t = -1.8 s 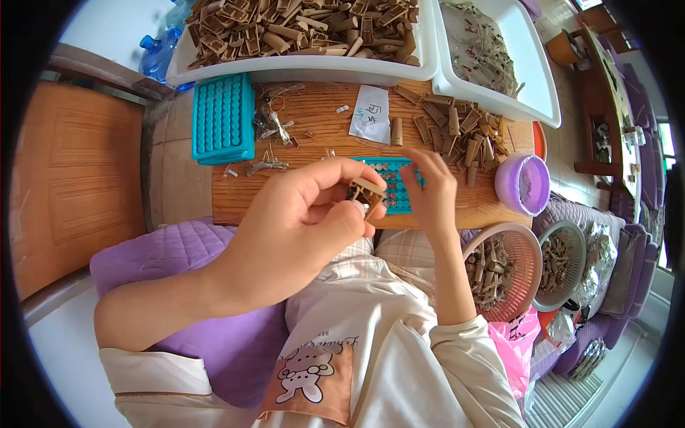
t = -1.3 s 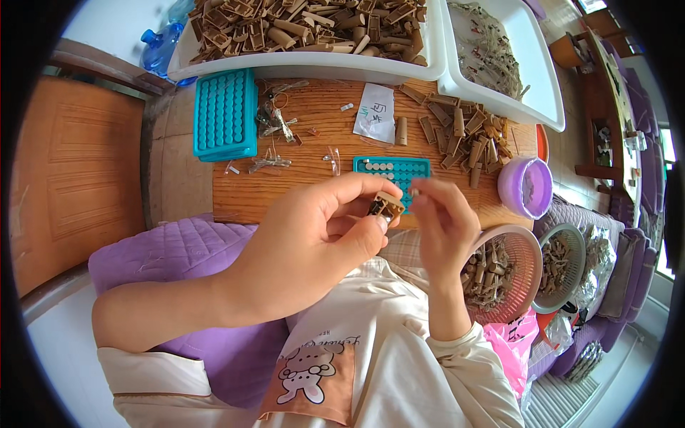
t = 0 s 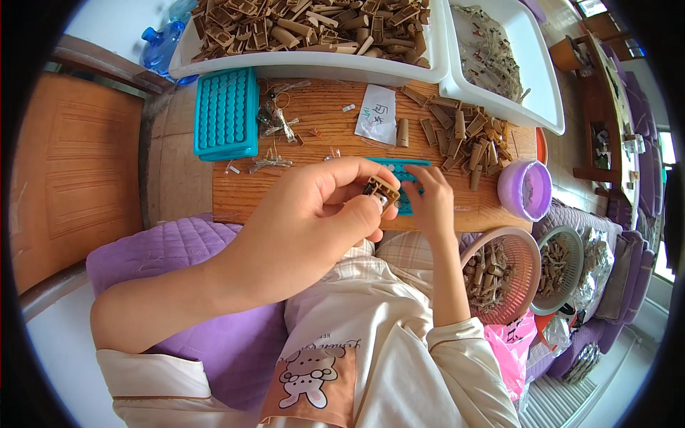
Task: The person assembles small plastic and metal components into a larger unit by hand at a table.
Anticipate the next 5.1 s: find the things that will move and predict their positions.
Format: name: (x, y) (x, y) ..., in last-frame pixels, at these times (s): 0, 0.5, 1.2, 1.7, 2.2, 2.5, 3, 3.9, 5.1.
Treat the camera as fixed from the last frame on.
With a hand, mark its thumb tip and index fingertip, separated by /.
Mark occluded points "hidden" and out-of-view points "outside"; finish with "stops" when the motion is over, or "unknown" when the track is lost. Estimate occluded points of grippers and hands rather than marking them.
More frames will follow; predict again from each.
brown casing half with LED wire: (381, 194) (392, 216) (395, 234) (387, 243) (382, 218) (384, 200) (386, 187) (381, 182) (357, 189)
brown half-cylinder cover: hidden hidden hidden hidden hidden hidden (481, 149) (394, 190) (371, 191)
left hand: (376, 206)/(394, 188) (387, 234)/(399, 207) (391, 254)/(392, 213) (368, 257)/(386, 227) (370, 239)/(388, 217) (387, 220)/(390, 183) (377, 199)/(384, 164) (384, 212)/(382, 156) (367, 175)/(387, 164)
right hand: (406, 183)/(410, 172) (426, 198)/(430, 191) (386, 243)/(412, 242) (392, 253)/(411, 236) (474, 137)/(477, 126) (474, 128)/(474, 120) (474, 163)/(489, 152) (379, 223)/(395, 194) (329, 237)/(339, 207)

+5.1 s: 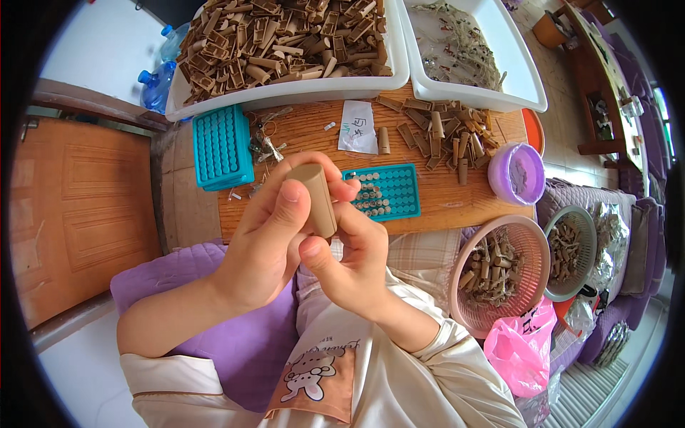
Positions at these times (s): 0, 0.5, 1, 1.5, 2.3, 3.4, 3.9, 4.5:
brown casing half with LED wire: (309, 199) (322, 207) (313, 190) (307, 175) (328, 203) (340, 229) (339, 232) (349, 199)
brown half-cylinder cover: (321, 199) (332, 202) (320, 188) (314, 173) (335, 203) (348, 229) (346, 233) (355, 193)
small clear plastic tab: hidden hidden hidden hidden (528, 169) (360, 211) hidden hidden
left hand: (287, 187)/(332, 174) (289, 176)/(338, 175) (290, 163)/(326, 169) (291, 152)/(322, 162) (315, 176)/(342, 189) (336, 195)/(362, 217) (343, 203)/(360, 225) (343, 231)/(336, 188)
right hand: (297, 242)/(308, 216) (321, 230)/(332, 233) (360, 211)/(328, 207) (519, 165)/(516, 158) (532, 167)/(530, 165) (374, 214)/(377, 209) (373, 223)/(370, 221) (416, 204)/(380, 199)

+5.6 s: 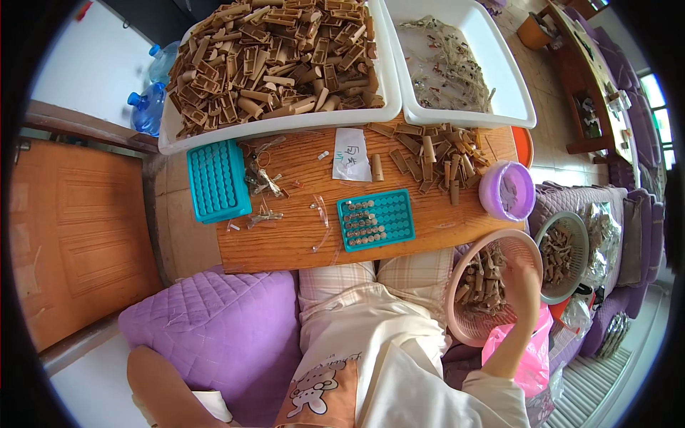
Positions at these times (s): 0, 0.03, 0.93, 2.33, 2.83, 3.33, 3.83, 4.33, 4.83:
brown plastic casing half: hidden hidden hidden (376, 97) (393, 140) (352, 274) (348, 247) (341, 241) (349, 251)
LED wire bundle with switch: hidden hidden hidden (505, 59) (494, 112) (369, 274) (371, 253) (359, 250) (364, 262)
right hand: (509, 267)/(510, 256) (512, 251)/(512, 238) (469, 39)/(463, 40) (513, 45)/(500, 41) (499, 122)/(492, 111) (371, 289)/(385, 279) (362, 271)/(379, 265) (356, 265)/(373, 255) (359, 273)/(373, 266)

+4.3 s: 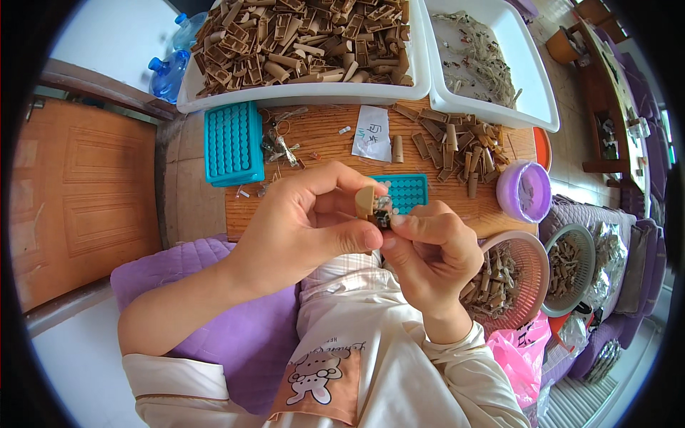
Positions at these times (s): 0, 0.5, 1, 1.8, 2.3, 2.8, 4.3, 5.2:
brown plastic casing half: (366, 203) (374, 215) (358, 194) (340, 181) (352, 179) (351, 194) (351, 204) (373, 232)
LED wire bundle with switch: (383, 216) (387, 231) (367, 207) (338, 177) (349, 182) (345, 183) (346, 207) (370, 235)
left hand: (378, 241)/(378, 192) (386, 261)/(389, 199) (379, 243)/(381, 185) (339, 176)/(345, 136) (347, 187)/(356, 155) (350, 188)/(360, 160) (348, 211)/(363, 192) (367, 250)/(376, 217)
right hand: (378, 233)/(398, 223) (379, 243)/(397, 236) (379, 238)/(378, 216) (356, 210)/(370, 174) (352, 206)/(371, 161) (399, 192)/(398, 171) (402, 216)/(402, 213) (387, 239)/(390, 228)

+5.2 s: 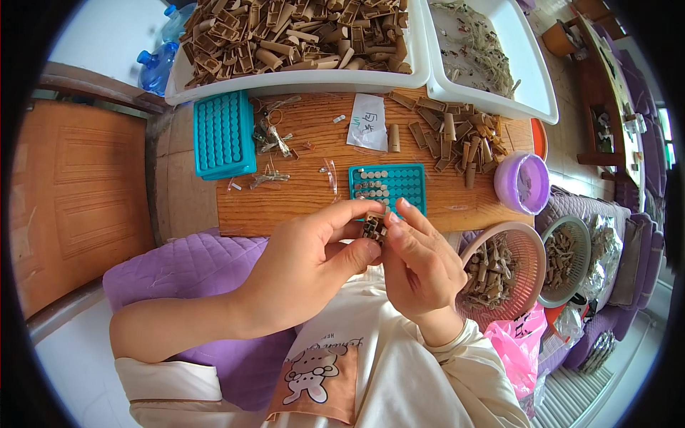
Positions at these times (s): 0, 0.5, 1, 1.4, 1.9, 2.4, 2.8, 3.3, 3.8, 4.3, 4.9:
brown plastic casing half: (374, 227) (356, 205) (368, 218) (377, 231) (371, 232) (368, 244) (380, 280) (371, 214) (354, 179) (353, 186) (371, 207)
LED wire bundle with switch: (370, 230) (352, 208) (364, 221) (372, 234) (367, 233) (346, 217) (356, 218) (369, 220) (346, 137) (370, 141) (352, 145)
brown half-cylinder cover: hidden hidden hidden hidden hidden hidden hidden hidden (397, 190) (374, 214) (386, 206)
silver button battery: hidden hidden (406, 168) (392, 232) hidden hidden hidden hidden hidden hidden hidden
left hand: (368, 246)/(376, 210) (353, 214)/(369, 203) (367, 233)/(379, 214) (374, 248)/(383, 224) (367, 249)/(377, 223) (363, 260)/(377, 225) (375, 296)/(390, 279) (373, 236)/(385, 205) (346, 197)/(352, 152) (359, 218)/(364, 155) (372, 238)/(380, 177)
right hand: (388, 233)/(392, 223) (403, 177)/(404, 153) (406, 175)/(409, 164) (391, 239)/(412, 225) (393, 240)/(401, 234) (388, 249)/(393, 239) (430, 220)/(432, 174) (467, 123)/(479, 111) (424, 199)/(415, 159) (376, 228)/(387, 191) (361, 229)/(374, 203)

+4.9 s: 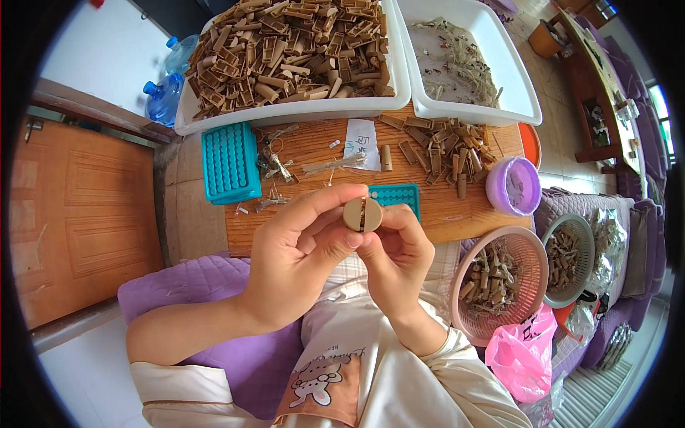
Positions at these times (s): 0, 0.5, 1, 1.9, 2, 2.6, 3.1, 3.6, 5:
brown plastic casing half: (354, 214) (360, 250) (372, 262) (345, 207) (346, 210) (355, 228) (350, 228) (348, 232) hidden
LED wire bundle with switch: (335, 164) (367, 157) (361, 203) hidden hidden hidden hidden hidden hidden
brown half-cylinder cover: (372, 215) (357, 233) (372, 249) (353, 206) (354, 210) (362, 227) (357, 229) (355, 233) hidden
small clear plastic tab: hidden hidden hidden hidden hidden (469, 180) (372, 212) (363, 218) hidden
left hand: (357, 240)/(361, 188) (378, 276)/(368, 213) (395, 294)/(389, 228) (346, 196)/(355, 182) (347, 199)/(356, 185) (346, 200)/(366, 203) (339, 200)/(368, 213) (345, 206)/(364, 220) (347, 142)/(349, 136)
right hand: (352, 236)/(362, 213) (334, 243)/(359, 224) (321, 261)/(326, 240) (506, 185)/(506, 173) (511, 185)/(509, 175) (477, 178)/(477, 170) (379, 210)/(384, 210) (370, 220)/(374, 215) (516, 278)/(512, 267)

